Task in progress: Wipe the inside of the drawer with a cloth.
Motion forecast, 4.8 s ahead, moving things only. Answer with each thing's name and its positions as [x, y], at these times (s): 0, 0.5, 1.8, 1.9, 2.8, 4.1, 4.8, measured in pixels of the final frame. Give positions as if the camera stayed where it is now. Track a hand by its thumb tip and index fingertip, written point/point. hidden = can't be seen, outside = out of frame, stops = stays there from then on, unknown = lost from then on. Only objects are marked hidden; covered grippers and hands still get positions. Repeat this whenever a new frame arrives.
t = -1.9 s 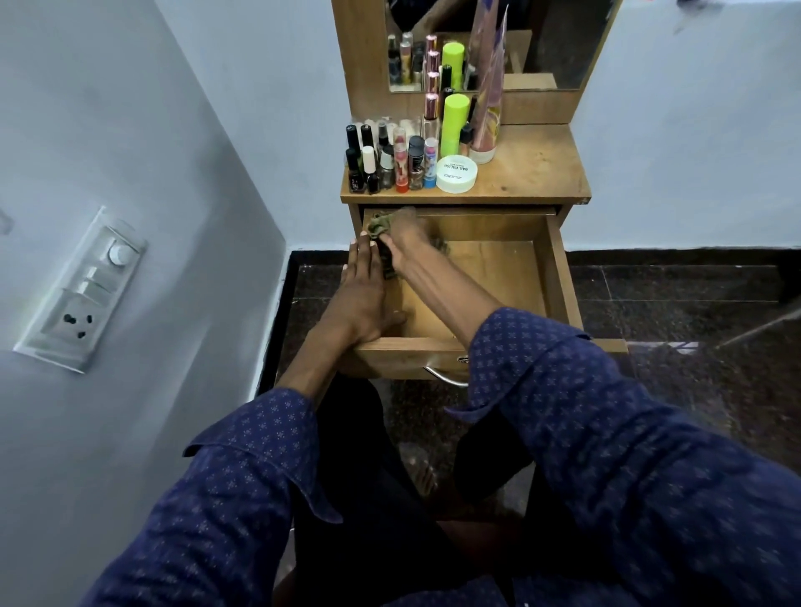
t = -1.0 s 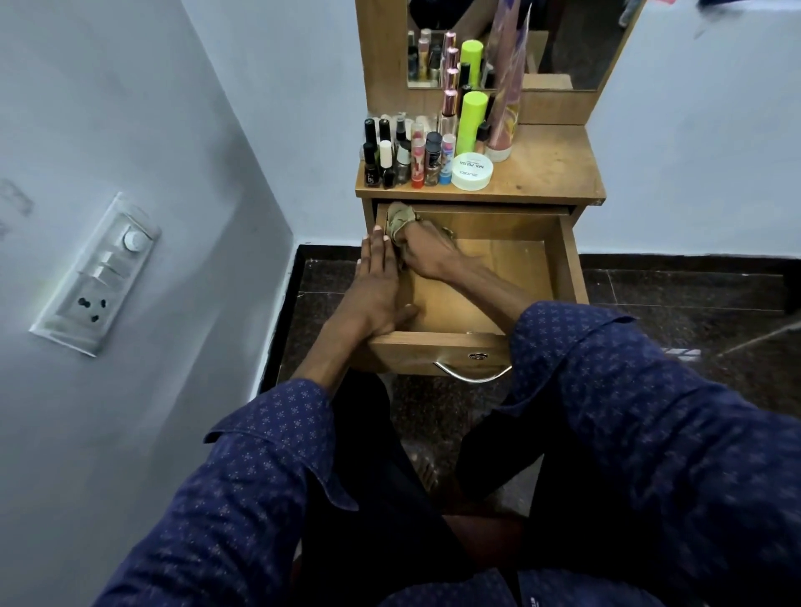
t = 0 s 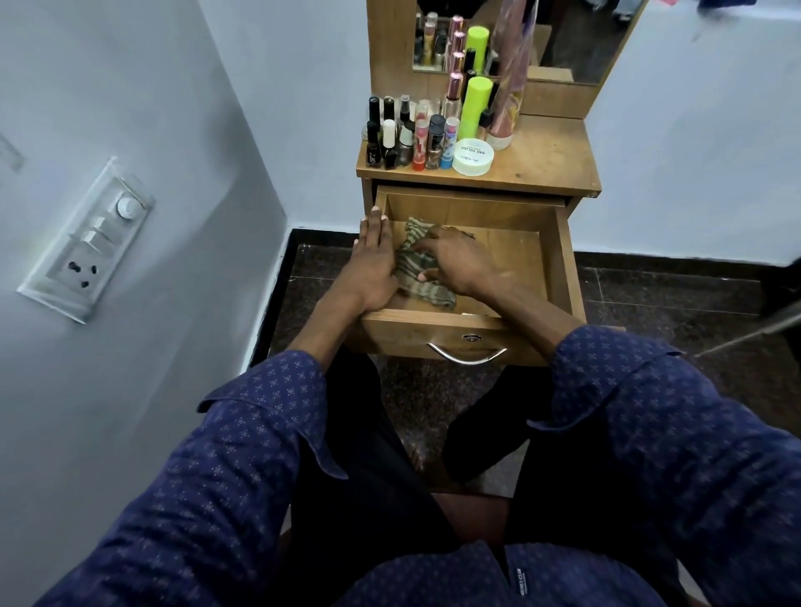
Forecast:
green checked cloth: [419, 263] [408, 253] [439, 267] [428, 291] [444, 242] [419, 289] [438, 291]
left hand: [388, 273]/[381, 218] [394, 266]/[379, 218] [404, 258]/[381, 216] stops
right hand: [423, 276]/[414, 245] [403, 257]/[394, 230] [447, 265]/[448, 250] [447, 305]/[434, 296] [455, 251]/[449, 226] [441, 306]/[437, 319] [455, 294]/[457, 312]

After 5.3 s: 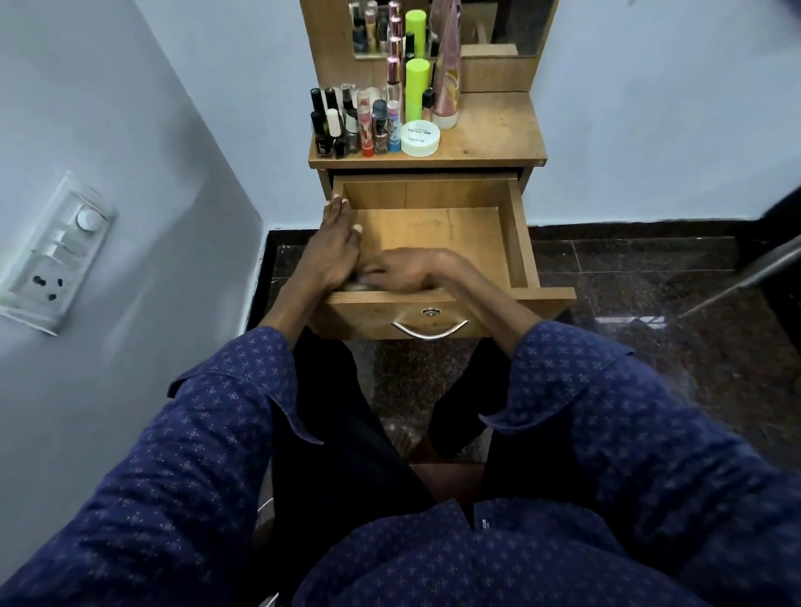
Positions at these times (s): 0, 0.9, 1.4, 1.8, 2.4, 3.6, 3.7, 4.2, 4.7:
green checked cloth: [360, 282] [496, 191] [500, 203] [501, 227] [506, 244] [489, 244] [492, 260] [490, 247] [500, 289]
left hand: [357, 227]/[345, 202] [427, 235]/[396, 212] [438, 250]/[411, 214] [450, 243]/[421, 211] [449, 256]/[424, 213] [443, 257]/[422, 217] [445, 254]/[424, 215] [444, 260]/[427, 222] [443, 258]/[425, 222]
right hand: [367, 283]/[379, 295] [521, 210]/[511, 198] [516, 215]/[497, 193] [519, 232]/[517, 230] [532, 249]/[523, 237] [496, 243]/[511, 239] [507, 259]/[522, 255] [512, 240]/[511, 228] [524, 265]/[530, 269]

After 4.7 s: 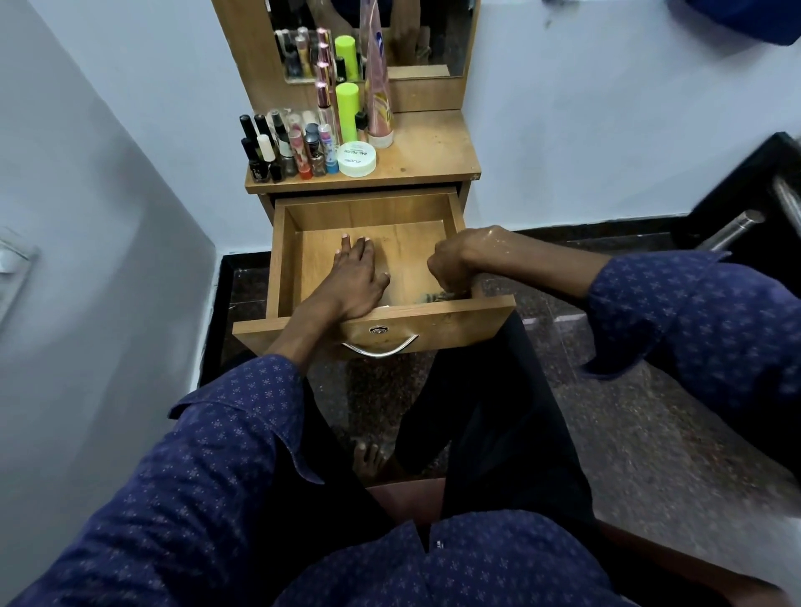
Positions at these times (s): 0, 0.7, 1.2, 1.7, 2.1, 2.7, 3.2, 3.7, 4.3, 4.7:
green checked cloth: [442, 297] [428, 290] [413, 295] [406, 295] [379, 245] [347, 233] [388, 239] [392, 290] [338, 287] [343, 250]
left hand: [383, 271]/[364, 237] [375, 269]/[356, 234] [375, 268]/[358, 232] [370, 263]/[354, 228] [348, 242]/[328, 210] [343, 253]/[325, 222] [342, 258]/[323, 227] [341, 253]/[325, 222] [310, 246]/[301, 213] [312, 260]/[288, 222]
right hand: [462, 272]/[468, 275] [447, 270]/[450, 268] [433, 287]/[437, 294] [434, 293]/[441, 300] [400, 244]/[388, 238] [354, 272]/[339, 247] [408, 250]/[403, 225] [415, 289]/[423, 294] [338, 284]/[342, 285] [340, 281]/[334, 266]

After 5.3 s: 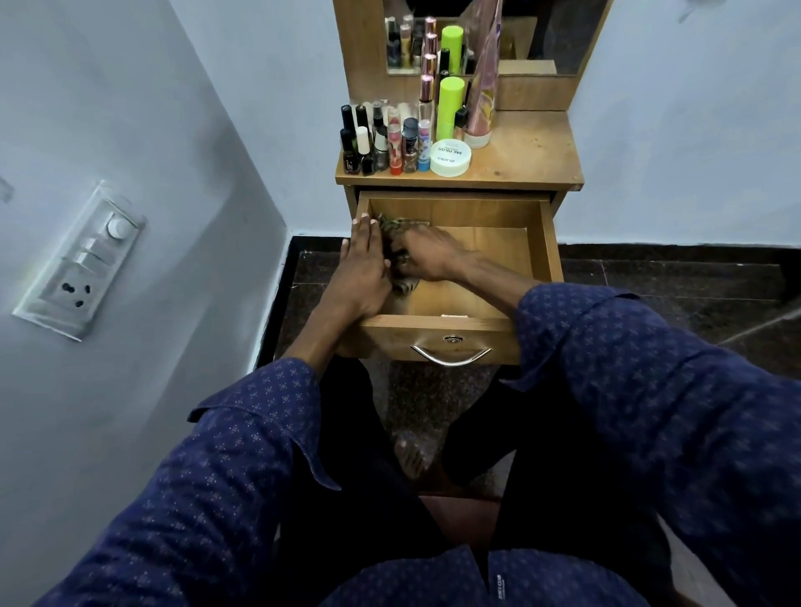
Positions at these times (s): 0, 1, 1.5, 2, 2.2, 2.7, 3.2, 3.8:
green checked cloth: [398, 250] [455, 252] [413, 248] [478, 272] [469, 300] [408, 306] [402, 293] [395, 279]
right hand: [397, 273]/[396, 261] [470, 269]/[457, 250] [423, 265]/[408, 234] [503, 289]/[486, 254] [501, 303]/[513, 301] [417, 310]/[431, 315] [385, 311]/[388, 310] [405, 302]/[394, 282]

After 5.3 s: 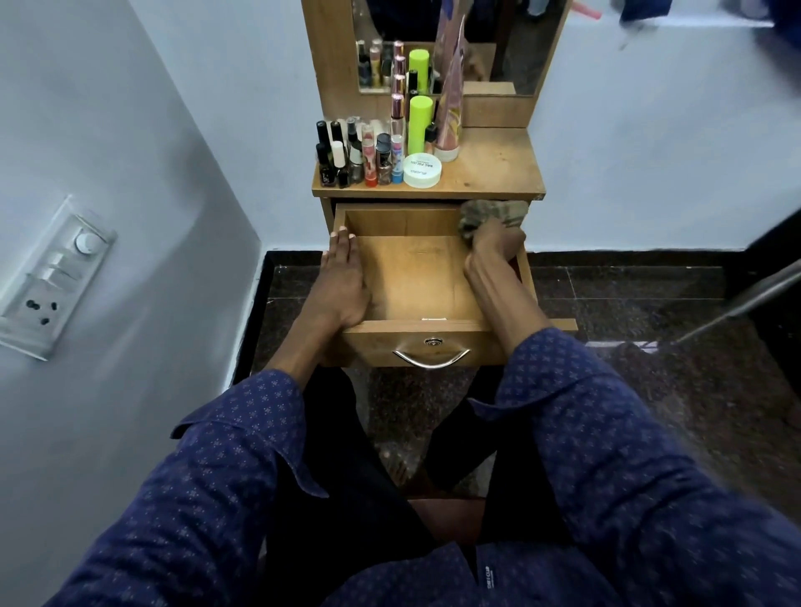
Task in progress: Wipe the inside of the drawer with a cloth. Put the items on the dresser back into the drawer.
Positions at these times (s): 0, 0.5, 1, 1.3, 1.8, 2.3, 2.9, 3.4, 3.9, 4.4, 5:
green checked cloth: hidden hidden [386, 217] [374, 237] [378, 269] [404, 277] [432, 311] [392, 302] [489, 202] [503, 139] [519, 139]
left hand: [356, 282]/[348, 235] [358, 289]/[347, 235] [361, 287]/[343, 228] [350, 285]/[342, 229] [359, 288]/[345, 231] [357, 289]/[346, 229] [352, 287]/[341, 234] [353, 279]/[361, 240] [432, 208]/[431, 176] [457, 178]/[463, 134] [454, 165]/[451, 118]

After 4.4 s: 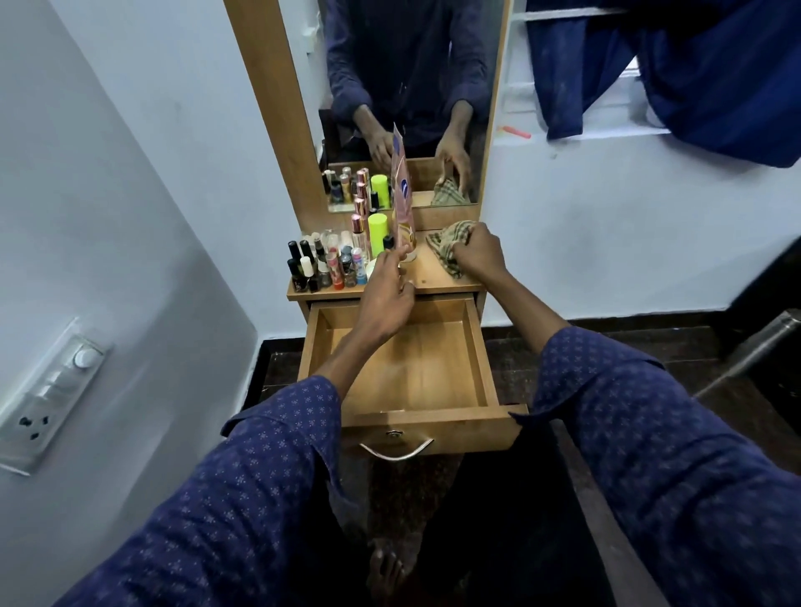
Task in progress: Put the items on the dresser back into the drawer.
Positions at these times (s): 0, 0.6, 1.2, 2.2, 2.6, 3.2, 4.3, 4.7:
pink Vaseline lotion tube: [404, 210] [404, 210] [410, 211] [438, 354] [445, 360] [448, 361] stops
left hand: [409, 281]/[411, 245] [407, 270]/[402, 232] [398, 265]/[388, 227] [453, 363]/[435, 341] [433, 371]/[432, 344] [421, 372]/[436, 349] [263, 242]/[273, 250] [297, 238]/[293, 250]
right hand: [455, 245]/[468, 236] [411, 226]/[432, 204] [395, 221]/[422, 193] [443, 334]/[461, 322] [438, 354]/[442, 347] [445, 348]/[452, 352] [291, 195]/[324, 218] [269, 199]/[310, 210]

